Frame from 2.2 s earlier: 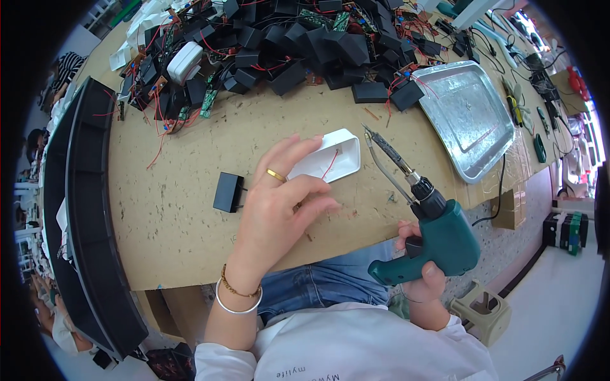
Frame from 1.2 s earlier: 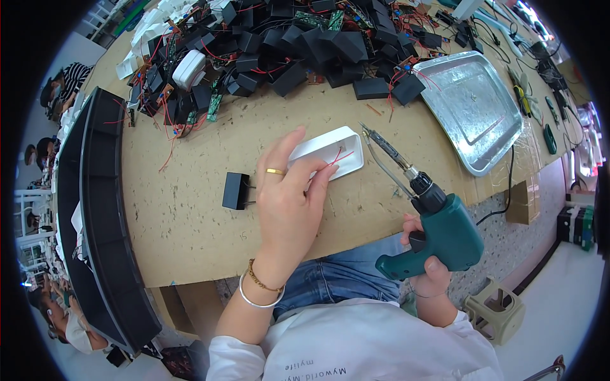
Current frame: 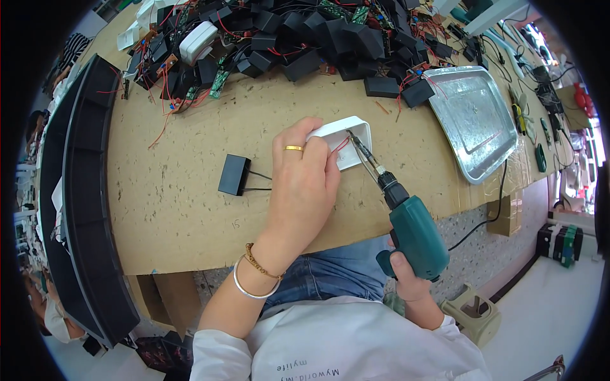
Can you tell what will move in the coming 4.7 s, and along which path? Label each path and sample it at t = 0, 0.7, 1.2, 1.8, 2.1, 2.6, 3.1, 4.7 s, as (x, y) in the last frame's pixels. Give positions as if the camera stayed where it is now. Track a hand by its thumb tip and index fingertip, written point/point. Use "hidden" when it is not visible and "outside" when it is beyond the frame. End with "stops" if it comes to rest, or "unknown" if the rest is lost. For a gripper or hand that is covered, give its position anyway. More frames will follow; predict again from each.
green soldering gun: (412, 224) (419, 222) (420, 223) stops
right hand: (390, 255)/(395, 232) (394, 255)/(408, 217) (398, 255)/(409, 215) (400, 255)/(410, 218) (400, 256)/(409, 219) (400, 257)/(409, 220) (401, 258)/(412, 221) (401, 257)/(406, 224)

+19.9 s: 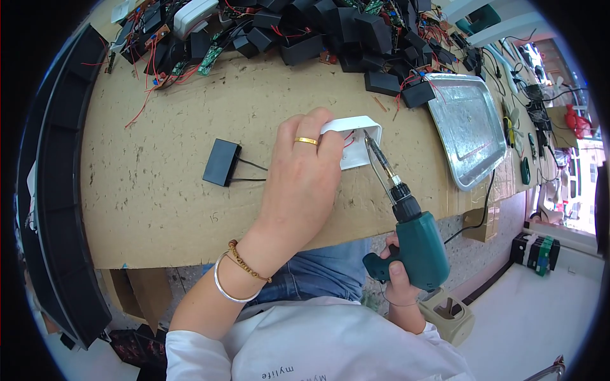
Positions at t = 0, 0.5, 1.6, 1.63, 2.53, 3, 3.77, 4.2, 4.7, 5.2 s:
green soldering gun: (418, 238) (414, 236) (417, 229) (417, 228) (417, 230) (418, 230) (418, 230) (419, 228) (435, 250) (464, 219)
right hand: (393, 267)/(391, 236) (389, 266)/(390, 236) (391, 258)/(389, 234) (391, 259)/(390, 233) (391, 260)/(389, 242) (391, 259)/(393, 233) (393, 258)/(391, 236) (392, 260)/(392, 237) (408, 280)/(403, 247) (450, 256)/(432, 209)

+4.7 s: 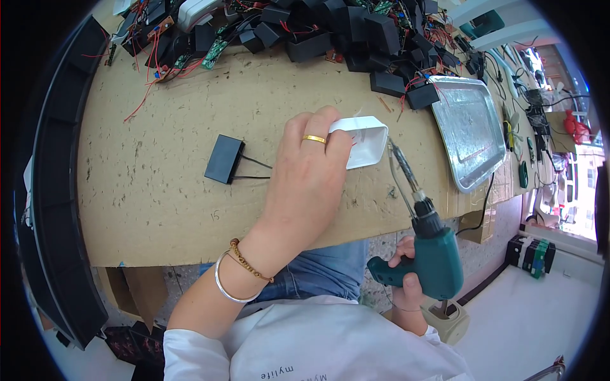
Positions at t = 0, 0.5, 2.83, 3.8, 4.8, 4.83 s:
green soldering gun: (436, 251) (465, 221) hidden (458, 214) (451, 207) (451, 203)
white plastic casing: (356, 143) (351, 144) (346, 143) hidden (294, 118) (288, 114)
circuit board with black capacitor and red wires: (224, 159) (224, 160) (226, 160) hidden (245, 168) (235, 169)
right hand: (409, 280)/(404, 248) (451, 257)/(433, 211) unknown

